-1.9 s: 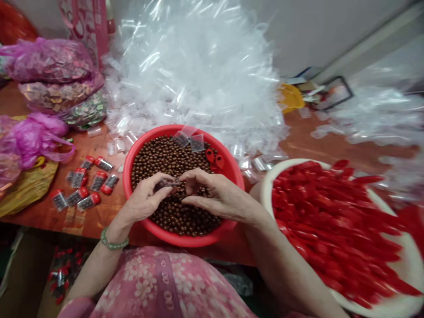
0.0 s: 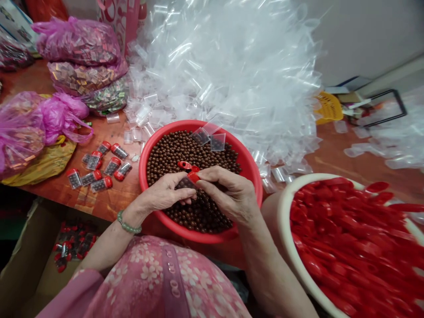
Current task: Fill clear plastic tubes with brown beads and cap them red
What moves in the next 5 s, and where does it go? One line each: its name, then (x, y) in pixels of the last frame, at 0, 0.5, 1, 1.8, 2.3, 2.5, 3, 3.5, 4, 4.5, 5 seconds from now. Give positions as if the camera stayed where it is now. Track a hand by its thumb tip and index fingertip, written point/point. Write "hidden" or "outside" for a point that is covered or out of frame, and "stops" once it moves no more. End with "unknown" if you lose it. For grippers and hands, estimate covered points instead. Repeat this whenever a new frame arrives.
clear plastic tube: (185, 183) (184, 185) (180, 185) (186, 184) (183, 188) (183, 190) (115, 221) hidden hidden hidden hidden
red plastic cap: (193, 178) (189, 179) (189, 176) (187, 168) (181, 169) (180, 172) (114, 211) hidden hidden hidden hidden
clear plastic tube: (217, 141) (217, 141) (217, 141) (217, 141) (217, 141) (217, 141) (217, 141) (217, 141) (216, 137) (218, 156) (203, 166)
left hand: (203, 192)/(197, 191) (200, 193)/(196, 192) (189, 165)/(192, 188) (193, 178)/(198, 182) (193, 177)/(201, 182) (193, 178)/(200, 184) (119, 217)/(125, 214) unknown
right hand: (198, 183)/(196, 186) (195, 186)/(195, 190) (197, 190)/(193, 170) (173, 194)/(183, 156) (173, 189)/(179, 163) (175, 190)/(178, 165) (200, 175)/(197, 160) (186, 169)/(179, 166) (211, 139)/(219, 135) (218, 159)/(215, 157) (202, 185)/(196, 192)

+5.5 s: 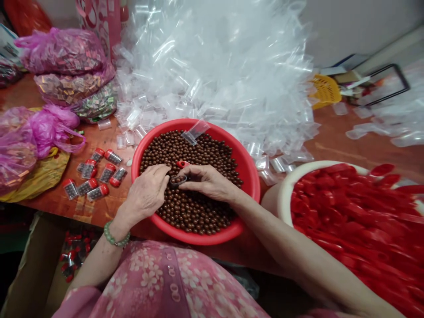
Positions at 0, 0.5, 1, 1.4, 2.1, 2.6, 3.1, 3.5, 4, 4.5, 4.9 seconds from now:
clear plastic tube: (179, 179) (177, 177) (176, 179) (171, 184) (171, 183) (170, 178) (168, 176) (171, 182) (169, 181) (164, 181) (160, 181)
red plastic cap: (183, 164) (183, 164) (183, 164) (183, 164) (183, 164) (183, 164) (187, 161) (177, 170) (174, 170) (173, 172) (167, 171)
left hand: (167, 179)/(173, 172) (174, 182)/(180, 171) (175, 184)/(177, 177) (174, 188)/(179, 180) (176, 187)/(180, 183) (178, 185)/(177, 177) (183, 181)/(178, 172) (186, 185)/(183, 177) (183, 185)/(186, 174) (182, 183)/(180, 182) (178, 175)/(178, 179)
right hand: (179, 187)/(177, 182) (182, 189)/(179, 168) (181, 187)/(175, 174) (175, 189)/(170, 181) (177, 190)/(190, 185) (205, 172)/(207, 168) (188, 167)/(184, 162) (183, 173)/(176, 167) (181, 173)/(174, 169) (176, 186)/(171, 175) (175, 185)/(168, 173)

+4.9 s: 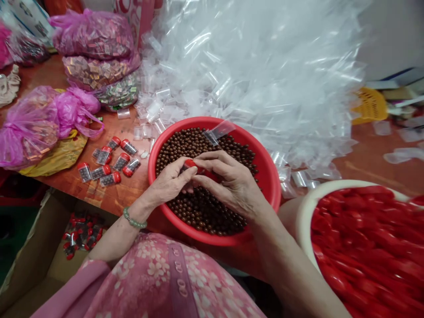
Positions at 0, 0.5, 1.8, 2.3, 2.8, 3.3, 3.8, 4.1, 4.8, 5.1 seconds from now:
clear plastic tube: (185, 171) (191, 175) (185, 177) (105, 216) (59, 238) hidden hidden hidden hidden hidden
red plastic cap: (190, 163) (194, 167) (185, 167) (170, 188) (58, 229) hidden hidden hidden hidden hidden
clear plastic tube: (211, 137) (211, 137) (211, 137) (211, 137) (203, 137) (206, 152) (197, 162) (191, 169) (193, 172) (189, 173)
left hand: (200, 169)/(198, 174) (206, 172)/(202, 177) (202, 177)/(200, 178) (179, 193)/(184, 189) (66, 228)/(63, 229) unknown
right hand: (195, 179)/(190, 166) (202, 171)/(205, 155) (181, 185)/(184, 161) (172, 205)/(163, 174) (204, 137)/(202, 136) (202, 158)/(199, 151) (197, 176)/(186, 173) (190, 181)/(184, 166) (195, 182)/(189, 171) (195, 181)/(191, 171)

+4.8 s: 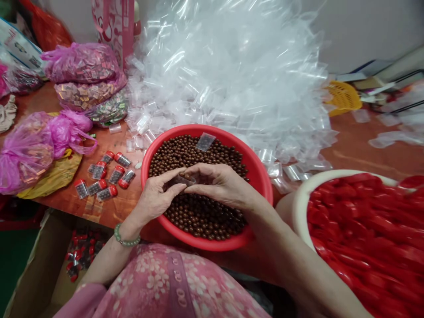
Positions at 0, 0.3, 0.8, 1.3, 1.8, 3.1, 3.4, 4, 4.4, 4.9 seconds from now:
clear plastic tube: (184, 180) (179, 182) (174, 178) (178, 178) (172, 176) (186, 205) (176, 201) (185, 209) (191, 220) (199, 219)
red plastic cap: hidden hidden hidden hidden hidden hidden (195, 206) (197, 204) (233, 199) (223, 205)
left hand: (184, 186)/(187, 170) (182, 187)/(186, 178) (182, 182)/(179, 177) (188, 183)/(187, 177) (182, 179)/(180, 171) (205, 210)/(194, 201) (195, 205)/(186, 195) (204, 214)/(201, 196) (213, 237)/(211, 216) (220, 236)/(219, 216)
right hand: (184, 190)/(179, 179) (183, 189)/(179, 180) (191, 191)/(192, 185) (206, 145)/(216, 145) (252, 169)/(250, 170) unknown

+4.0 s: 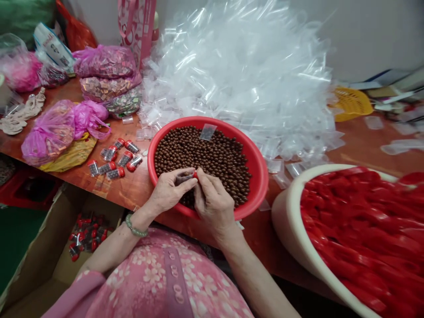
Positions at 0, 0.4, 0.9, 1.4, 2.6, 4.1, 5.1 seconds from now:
clear plastic tube: (184, 178) (189, 182) (195, 183) (195, 181) (193, 180) (216, 164) (187, 178)
red plastic cap: (195, 175) (226, 169) (216, 168) (214, 167) (200, 172) (224, 151) (189, 165)
left hand: (201, 181)/(200, 171) (205, 193)/(207, 184) (211, 193)/(214, 183) (212, 195)/(214, 191) (210, 188)/(201, 195) (199, 174)/(206, 173) (184, 151)/(200, 168)
right hand: (196, 184)/(193, 168) (230, 170)/(226, 155) (218, 170)/(217, 159) (217, 171)/(214, 160) (202, 178)/(198, 172) (202, 172)/(218, 144) (176, 184)/(179, 158)

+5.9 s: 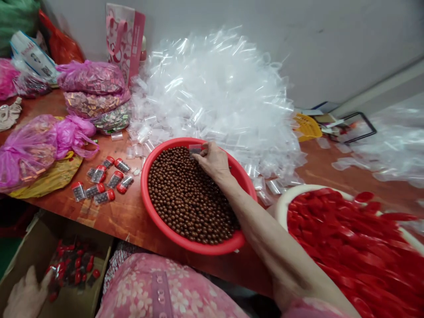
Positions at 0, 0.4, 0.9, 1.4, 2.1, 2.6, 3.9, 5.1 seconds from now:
clear plastic tube: (196, 150) (185, 156) (187, 166) (189, 177) (198, 177) (191, 176) (186, 176) (200, 177)
right hand: (194, 154)/(199, 148) (184, 161)/(183, 156) (194, 170)/(189, 172) (192, 185)/(188, 181) (186, 186)/(183, 180) (191, 186)/(188, 189) (188, 186)/(200, 182) unknown

